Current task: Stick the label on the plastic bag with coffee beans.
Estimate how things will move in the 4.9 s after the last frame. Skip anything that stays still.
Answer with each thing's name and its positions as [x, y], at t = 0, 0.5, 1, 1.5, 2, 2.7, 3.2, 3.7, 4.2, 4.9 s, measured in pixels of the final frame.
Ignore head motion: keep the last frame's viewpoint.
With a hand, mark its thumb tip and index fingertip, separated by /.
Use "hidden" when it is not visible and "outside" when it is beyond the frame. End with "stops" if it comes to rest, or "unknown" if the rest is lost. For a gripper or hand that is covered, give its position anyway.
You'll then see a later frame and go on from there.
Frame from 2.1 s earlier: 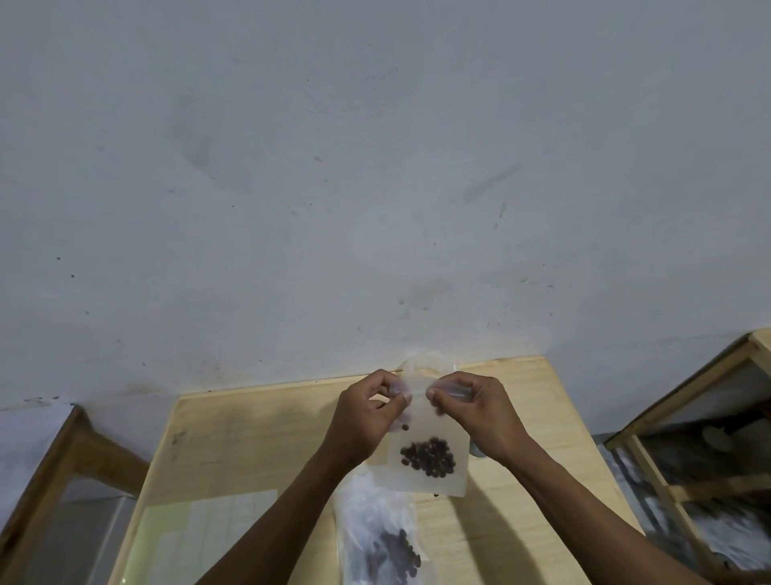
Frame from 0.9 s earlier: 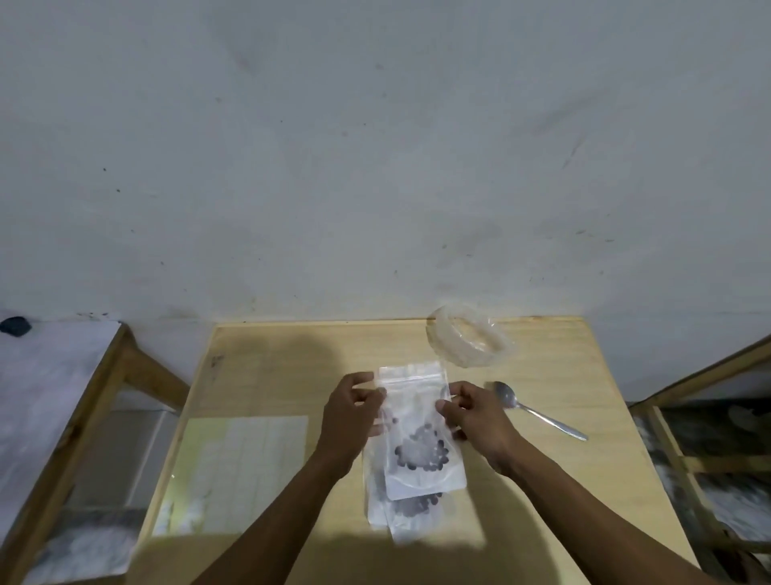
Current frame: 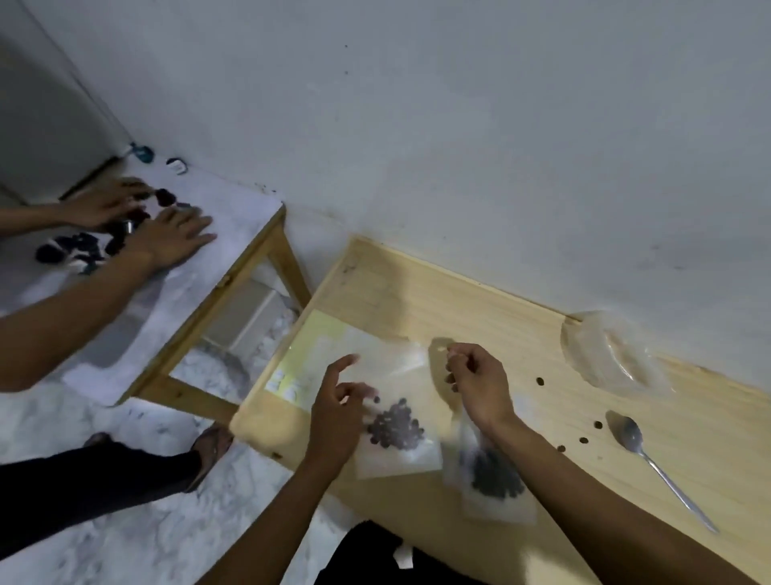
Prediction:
translucent zip bag of coffee beans: [395, 411] [261, 462] [263, 432] [398, 346] [496, 331] [516, 330] [523, 336] [530, 328] [530, 335] [521, 335]
small white sticker label: hidden hidden hidden [461, 316] [554, 298] [534, 281] [533, 287] [542, 285] [544, 293] [533, 297]
left hand: [358, 386]/[361, 358] [220, 442]/[208, 421] [225, 411]/[215, 384] [369, 314]/[377, 286] [472, 286]/[485, 255] [500, 282]/[514, 249] [506, 286]/[523, 252] [511, 281]/[522, 246] [538, 280]/[520, 258] [515, 287]/[516, 262]
right hand: [456, 353]/[446, 353] [308, 373]/[296, 363] [326, 362]/[330, 363] [461, 321]/[477, 329] [561, 301]/[561, 297] [553, 287]/[537, 283] [551, 292]/[538, 281] [560, 285]/[604, 237] [560, 292]/[572, 279] [546, 308]/[548, 286]

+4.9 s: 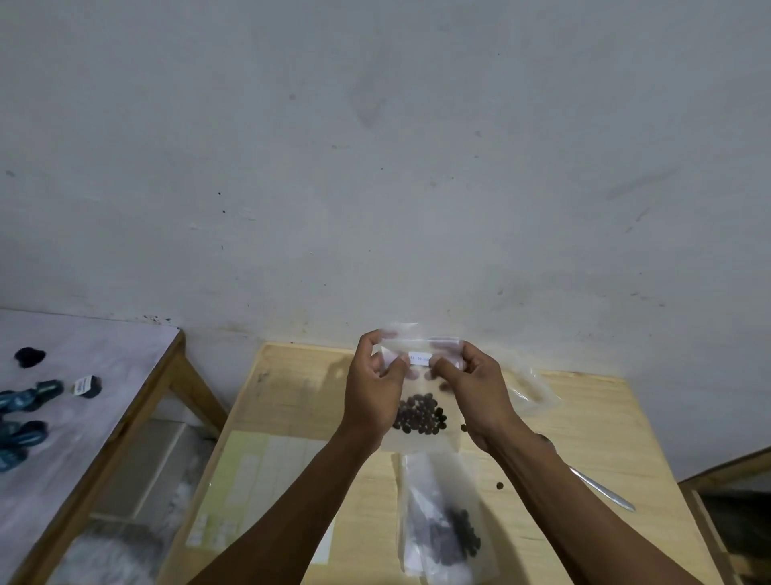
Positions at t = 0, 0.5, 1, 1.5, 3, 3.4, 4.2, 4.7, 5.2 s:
translucent zip bag of coffee beans: [419, 393] [380, 415] [329, 409] [328, 392] [322, 390] [322, 390] [322, 390] hidden hidden
translucent zip bag of coffee beans: [445, 519] [445, 519] [445, 519] [445, 519] [368, 500] [201, 521] [154, 529] [279, 436] [313, 422]
small white sticker label: [420, 358] [380, 380] [333, 383] [331, 369] [328, 368] [328, 368] [328, 368] hidden hidden
small white sticker label: hidden hidden hidden hidden hidden hidden [227, 496] [285, 397] [316, 383]
left hand: [404, 353]/[398, 334] [350, 419]/[336, 387] [289, 414]/[299, 388] [294, 399]/[301, 373] [339, 453]/[344, 460] [147, 499]/[157, 497] [94, 511]/[110, 505] [247, 395]/[253, 400] [287, 372]/[293, 375]
right hand: [433, 364]/[429, 345] [415, 414]/[417, 375] [355, 416]/[361, 386] [352, 396]/[361, 373] [390, 450]/[401, 465] [270, 499]/[286, 513] [246, 493]/[255, 503] [303, 394]/[290, 396] [317, 385]/[316, 384]

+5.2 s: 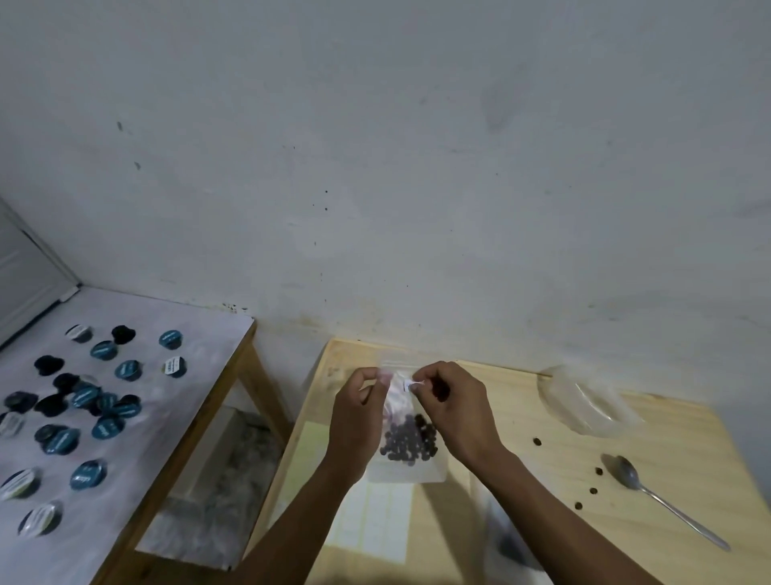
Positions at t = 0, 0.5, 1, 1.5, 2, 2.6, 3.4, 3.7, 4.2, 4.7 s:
translucent zip bag of coffee beans: [407, 422] [415, 404] [426, 415] [407, 413] [393, 387] stops
translucent zip bag of coffee beans: [518, 527] [518, 527] [518, 527] [518, 527] [518, 527] [518, 527] [507, 507] [433, 488] [272, 520] [225, 534]
small white sticker label: [413, 384] [410, 375] [426, 379] [408, 387] [396, 367] stops
left hand: [384, 370]/[388, 374] [407, 367]/[407, 368] [416, 382]/[417, 370] [375, 412]/[378, 387] [359, 389]/[367, 363] [429, 426]/[436, 419] [478, 465]/[480, 465] [405, 441]/[410, 449] [229, 499]/[237, 495] [177, 517]/[184, 513]
right hand: [414, 386]/[415, 385] [417, 374]/[434, 350] [442, 377]/[437, 382] [437, 423]/[435, 393] [414, 394]/[418, 377] [502, 428]/[508, 407] [537, 471]/[542, 467] [460, 443]/[463, 462] [338, 506]/[358, 525] [298, 523]/[308, 520]

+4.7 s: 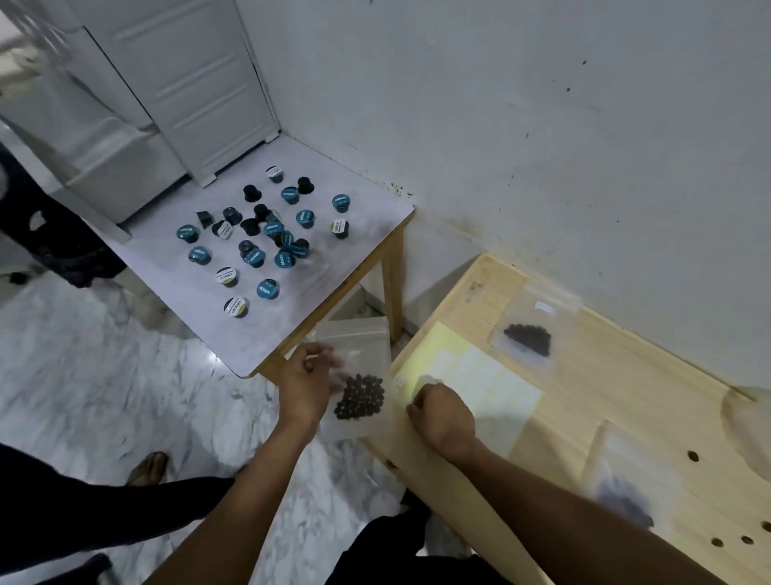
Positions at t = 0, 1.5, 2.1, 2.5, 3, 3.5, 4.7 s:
translucent zip bag of coffee beans: [358, 380] [604, 394] [624, 401] [580, 378] [541, 346] [538, 324] [538, 324]
translucent zip bag of coffee beans: [629, 489] [629, 489] [629, 489] [629, 489] [629, 489] [629, 489] [593, 481]
small white sticker label: hidden [617, 368] [631, 372] [589, 348] [555, 327] [547, 304] [547, 305]
left hand: [327, 350]/[332, 350] [608, 359]/[616, 366] [638, 370]/[617, 360] [562, 342]/[557, 317] [502, 334]/[522, 306] [505, 313]/[514, 296] [588, 412]/[585, 420]
right hand: [409, 401]/[416, 403] [639, 372]/[665, 377] [649, 373]/[650, 380] [621, 414]/[624, 384] [570, 376]/[578, 350] [565, 350]/[580, 333] [646, 461]/[640, 470]

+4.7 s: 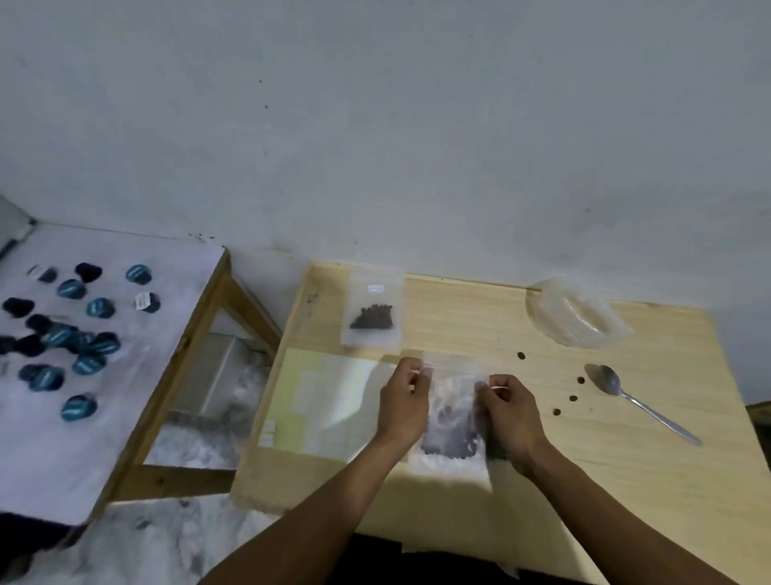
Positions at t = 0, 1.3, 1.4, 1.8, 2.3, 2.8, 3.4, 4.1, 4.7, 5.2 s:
translucent zip bag of coffee beans: [452, 422] [196, 474] [215, 457] [321, 402] [429, 398] [457, 389] [453, 391] [387, 321] [362, 277] [324, 324]
small white sticker label: hidden [204, 429] [223, 413] [319, 377] [437, 379] [473, 375] [472, 366] [389, 290] [360, 252] [324, 301]
left hand: [426, 368]/[427, 376] [164, 433]/[170, 432] [186, 415]/[194, 415] [300, 353]/[305, 354] [402, 331]/[404, 332] [418, 324]/[425, 321] [425, 343]/[419, 326] [351, 342]/[365, 308] [340, 310]/[344, 283] [426, 349]/[436, 346]
right hand: [482, 383]/[482, 392] [276, 399]/[295, 415] [295, 384]/[310, 399] [369, 352]/[386, 368] [430, 350]/[439, 361] [447, 340]/[492, 317] [464, 352]/[457, 338] [429, 347]/[426, 317] [405, 318]/[410, 294] [511, 357]/[512, 342]

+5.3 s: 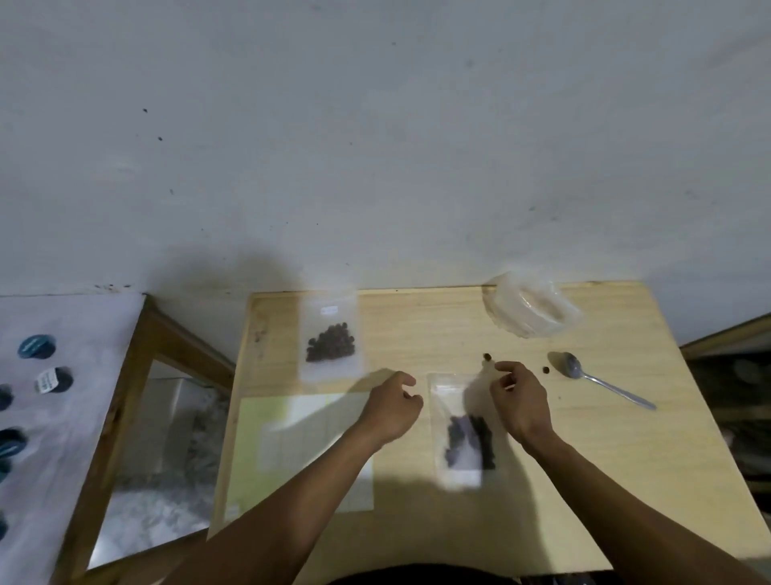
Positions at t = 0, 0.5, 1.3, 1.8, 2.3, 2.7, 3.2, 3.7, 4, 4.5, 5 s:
translucent zip bag of coffee beans: [466, 433] [414, 439] [199, 522] [131, 576] [230, 471] [362, 400] [428, 387] [433, 390] [445, 393] [455, 385] [437, 371]
small white sticker label: hidden hidden hidden hidden [292, 419] [373, 356] [423, 341] [423, 346] [431, 346] [438, 339] [422, 333]
left hand: [417, 395]/[417, 383] [381, 430]/[378, 408] [168, 519]/[167, 511] [101, 578]/[99, 571] [197, 460]/[199, 448] [328, 369]/[329, 362] [384, 359]/[391, 347] [416, 344]/[403, 356] [426, 343]/[414, 329] [427, 335]/[419, 312] [401, 332]/[394, 310]
right hand: [501, 383]/[497, 366] [446, 414]/[442, 410] [287, 467]/[306, 478] [230, 509]/[249, 488] [298, 416]/[319, 428] [377, 356]/[390, 371] [422, 338]/[442, 358] [426, 339]/[447, 349] [440, 338]/[480, 326] [446, 342]/[452, 341] [453, 361]/[443, 338]

